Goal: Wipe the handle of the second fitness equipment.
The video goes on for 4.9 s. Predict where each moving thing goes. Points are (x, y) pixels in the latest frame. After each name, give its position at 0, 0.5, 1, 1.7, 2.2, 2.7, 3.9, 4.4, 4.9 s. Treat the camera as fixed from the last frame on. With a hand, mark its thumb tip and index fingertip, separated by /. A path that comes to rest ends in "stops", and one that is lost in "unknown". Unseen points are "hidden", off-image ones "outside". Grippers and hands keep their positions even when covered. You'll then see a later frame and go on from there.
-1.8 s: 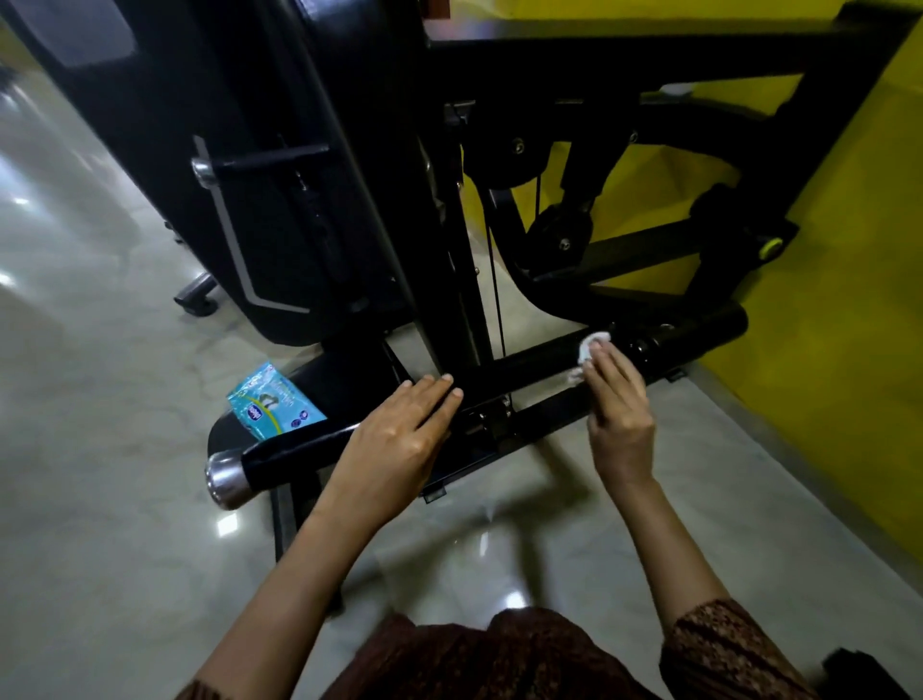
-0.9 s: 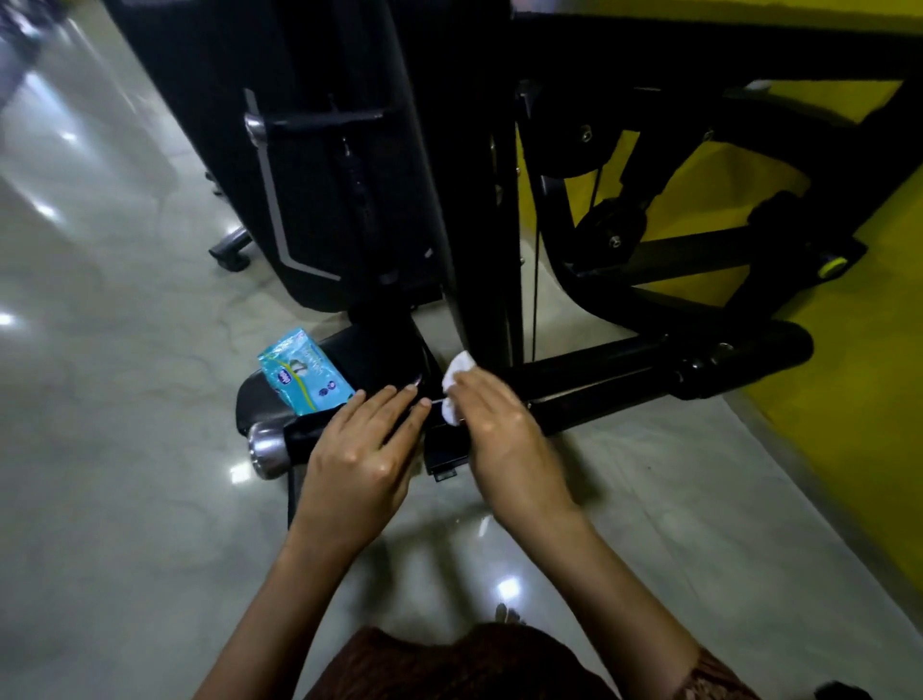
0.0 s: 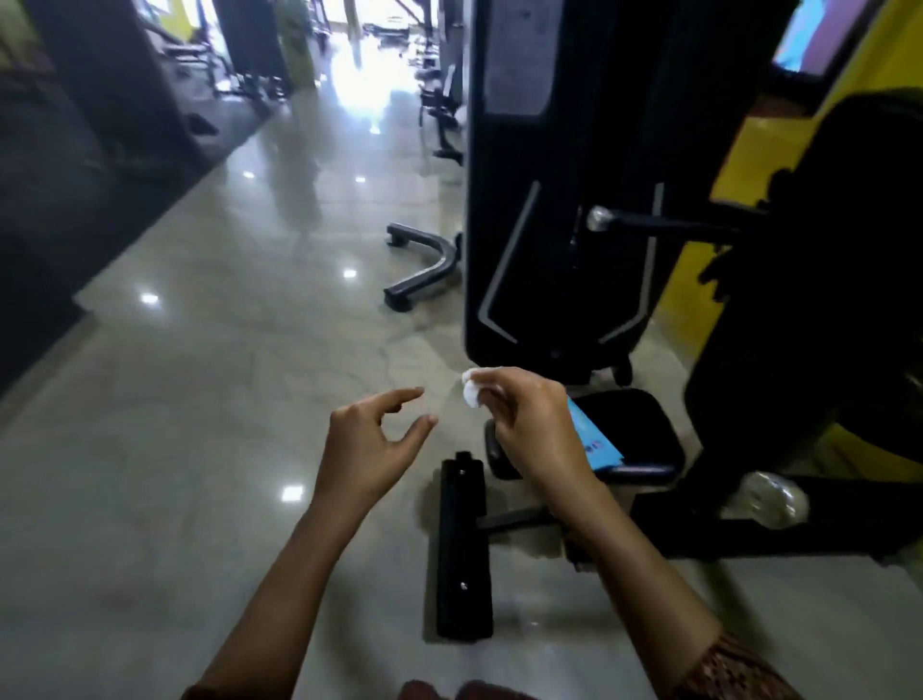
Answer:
white wet wipe: (472, 388) (329, 287) (371, 205) (503, 190) (611, 195) (731, 210) (748, 236) (753, 236) (753, 225)
left hand: (433, 417)/(423, 388) (284, 305)/(275, 284) (354, 211)/(353, 195) (483, 175)/(497, 165) (577, 191)/(591, 184) (708, 203)/(725, 199) (768, 223)/(792, 227) stops
right hand: (494, 397)/(471, 388) (348, 287)/(329, 292) (385, 211)/(369, 212) (509, 197)/(506, 187) (611, 200)/(615, 192) (731, 214)/(739, 208) (718, 232)/(718, 239) (716, 240)/(730, 231) (752, 212)/(754, 231)

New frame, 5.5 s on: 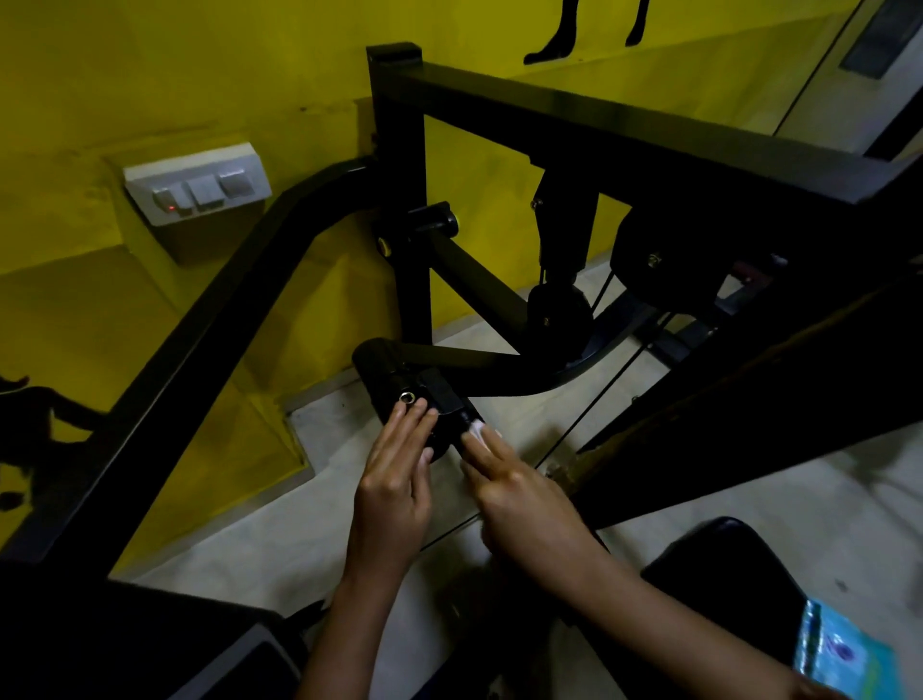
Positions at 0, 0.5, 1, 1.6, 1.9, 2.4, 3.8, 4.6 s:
white wet wipe: (476, 430) (507, 465) (535, 534) (554, 521) (536, 518) (490, 463) outside outside
left hand: (423, 446)/(429, 406) (466, 466)/(474, 428) (518, 507)/(505, 461) (500, 501)/(497, 460) (426, 459)/(428, 420) (410, 461)/(427, 415) (625, 648)/(616, 583) outside/(692, 669)
right hand: (487, 532)/(478, 490) (517, 541)/(501, 513) (544, 542)/(532, 519) (574, 605)/(549, 571) (543, 609)/(535, 583) (495, 525)/(487, 495) outside/(666, 660) outside

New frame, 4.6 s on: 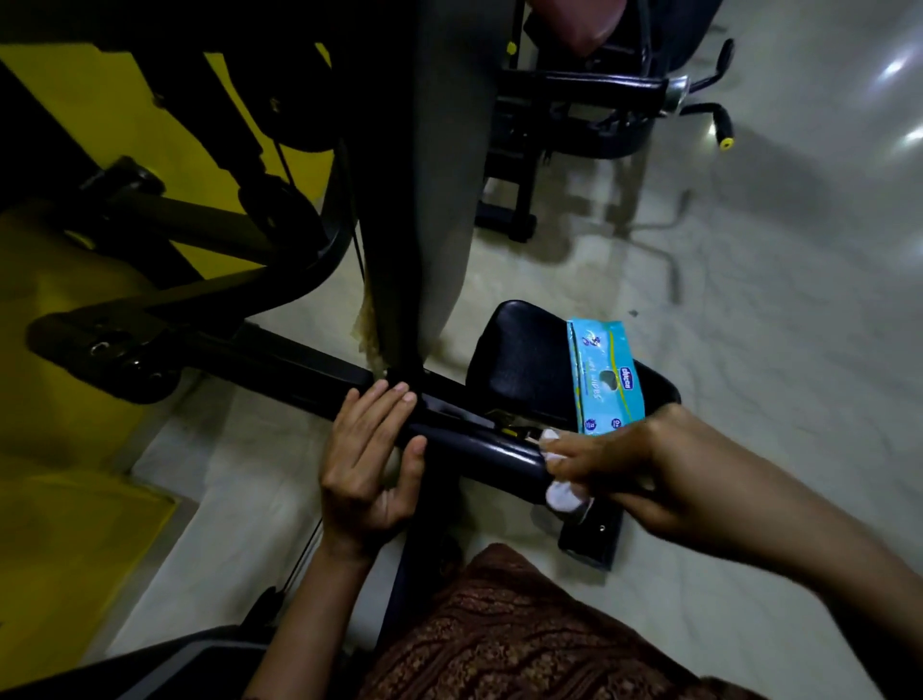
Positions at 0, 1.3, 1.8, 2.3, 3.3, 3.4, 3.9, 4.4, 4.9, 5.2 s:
white wet wipe: (560, 481) (403, 456) (313, 397) (291, 396) (274, 384) (288, 389) (431, 445) (516, 438) (558, 410) (570, 485)
left hand: (412, 425)/(405, 393) (263, 398)/(246, 366) (228, 378)/(210, 337) (218, 379)/(207, 338) (221, 379)/(207, 343) (228, 380)/(211, 346) (370, 438)/(333, 397) (467, 472)/(403, 424) stops
right hand: (559, 490)/(543, 482) (419, 447)/(404, 446) (333, 452)/(310, 434) (293, 425)/(316, 443) (307, 401)/(266, 400) (322, 404)/(280, 403) (465, 436)/(409, 445) (524, 445)/(479, 427) (580, 425)/(538, 415) (597, 495)/(563, 496)

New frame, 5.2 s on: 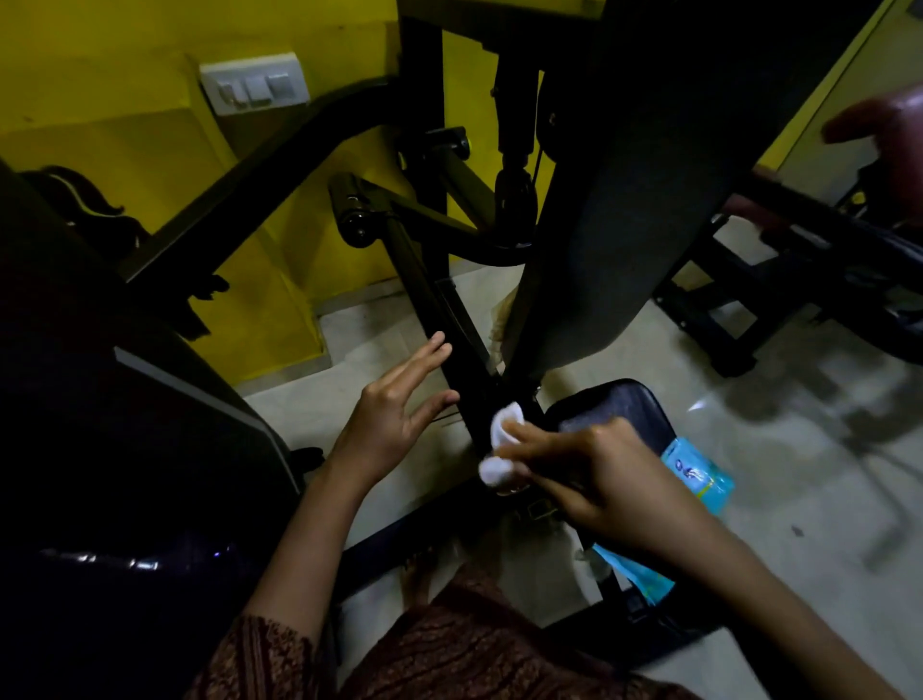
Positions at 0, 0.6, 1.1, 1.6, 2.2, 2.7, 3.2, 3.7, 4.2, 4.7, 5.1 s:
white wet wipe: (503, 443) (506, 442) (435, 312) (381, 208) (399, 242) (407, 264) (424, 287) (437, 303) (445, 326) (457, 342) (483, 434)
left hand: (456, 396)/(449, 345) (456, 393)/(450, 344) (407, 271)/(416, 247) (365, 202)/(377, 198) (363, 204)/(378, 200) (384, 223)/(398, 214) (394, 258)/(417, 242) (404, 274)/(430, 259) (419, 309)/(447, 294) (433, 343)/(459, 328) (453, 374)/(477, 357)
right hand: (516, 467)/(493, 447) (518, 423)/(490, 403) (443, 339)/(418, 321) (386, 225)/(374, 207) (373, 279)/(377, 270) (383, 293)/(383, 290) (405, 299)/(426, 294) (422, 325)/(442, 312) (450, 331)/(469, 341) (458, 354)/(476, 348) (493, 456)/(513, 440)

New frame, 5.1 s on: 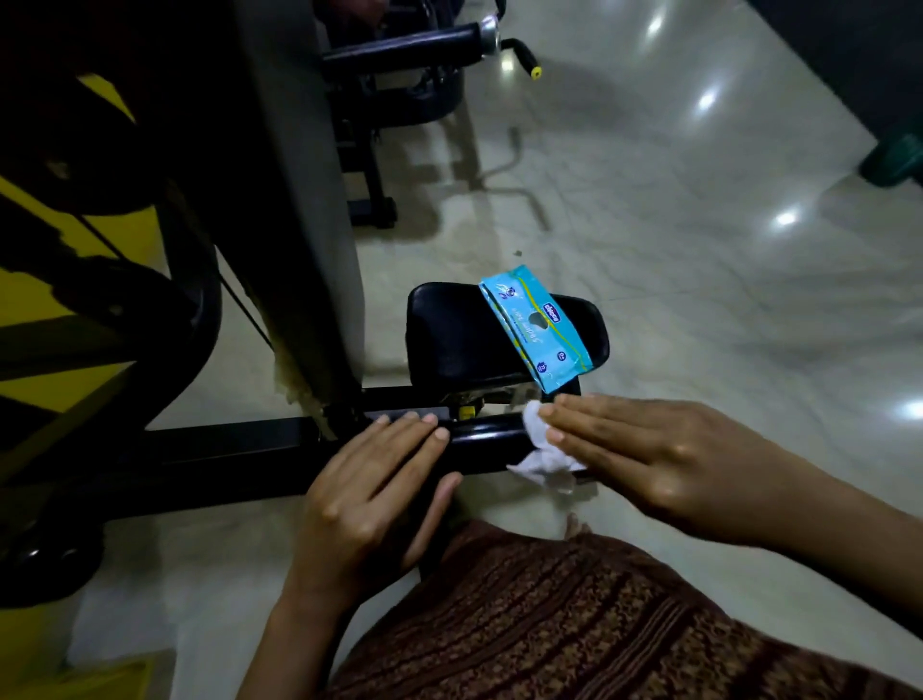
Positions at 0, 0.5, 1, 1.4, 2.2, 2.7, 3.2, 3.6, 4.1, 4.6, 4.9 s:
white wet wipe: (547, 450) (555, 444) (570, 416) (475, 421) (571, 372) (403, 442) (256, 460) (46, 499) (63, 505) (102, 511) (267, 471)
left hand: (448, 464)/(436, 426) (451, 466)/(440, 429) (427, 427)/(413, 391) (395, 411)/(361, 397) (425, 452)/(344, 461) (398, 453)/(307, 463) (299, 449)/(205, 466) (173, 460)/outside (176, 474)/(6, 525) (188, 476)/(9, 536) (302, 461)/(147, 492)
right hand: (589, 447)/(558, 421) (589, 441)/(560, 424) (580, 386)/(548, 393) (483, 434)/(449, 427) (571, 386)/(539, 397) (420, 435)/(369, 437) (288, 451)/(243, 462) (100, 488)/(53, 497) (131, 474)/(60, 507) (168, 468)/(81, 523) (336, 425)/(260, 491)

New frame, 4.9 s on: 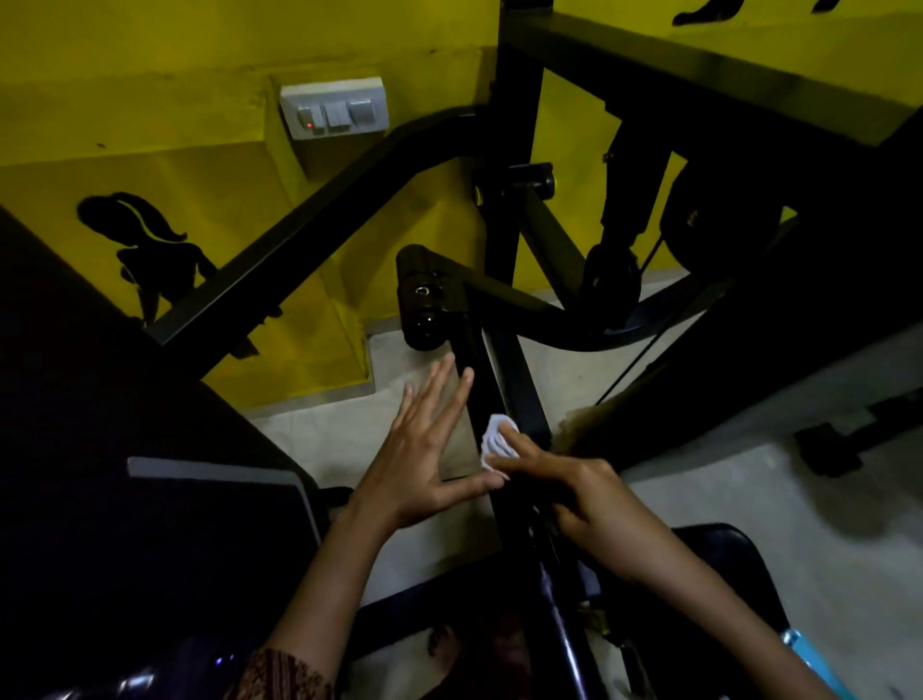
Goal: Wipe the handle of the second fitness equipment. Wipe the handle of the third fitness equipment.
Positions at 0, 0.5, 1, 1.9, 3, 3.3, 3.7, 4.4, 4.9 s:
white wet wipe: (498, 443) (520, 513) (523, 534) outside hidden hidden hidden hidden hidden
left hand: (510, 470)/(471, 366) (542, 594)/(484, 458) outside/(515, 558) outside unknown
right hand: (549, 491)/(482, 444) (574, 581)/(505, 499) (580, 594)/(518, 521) outside unknown

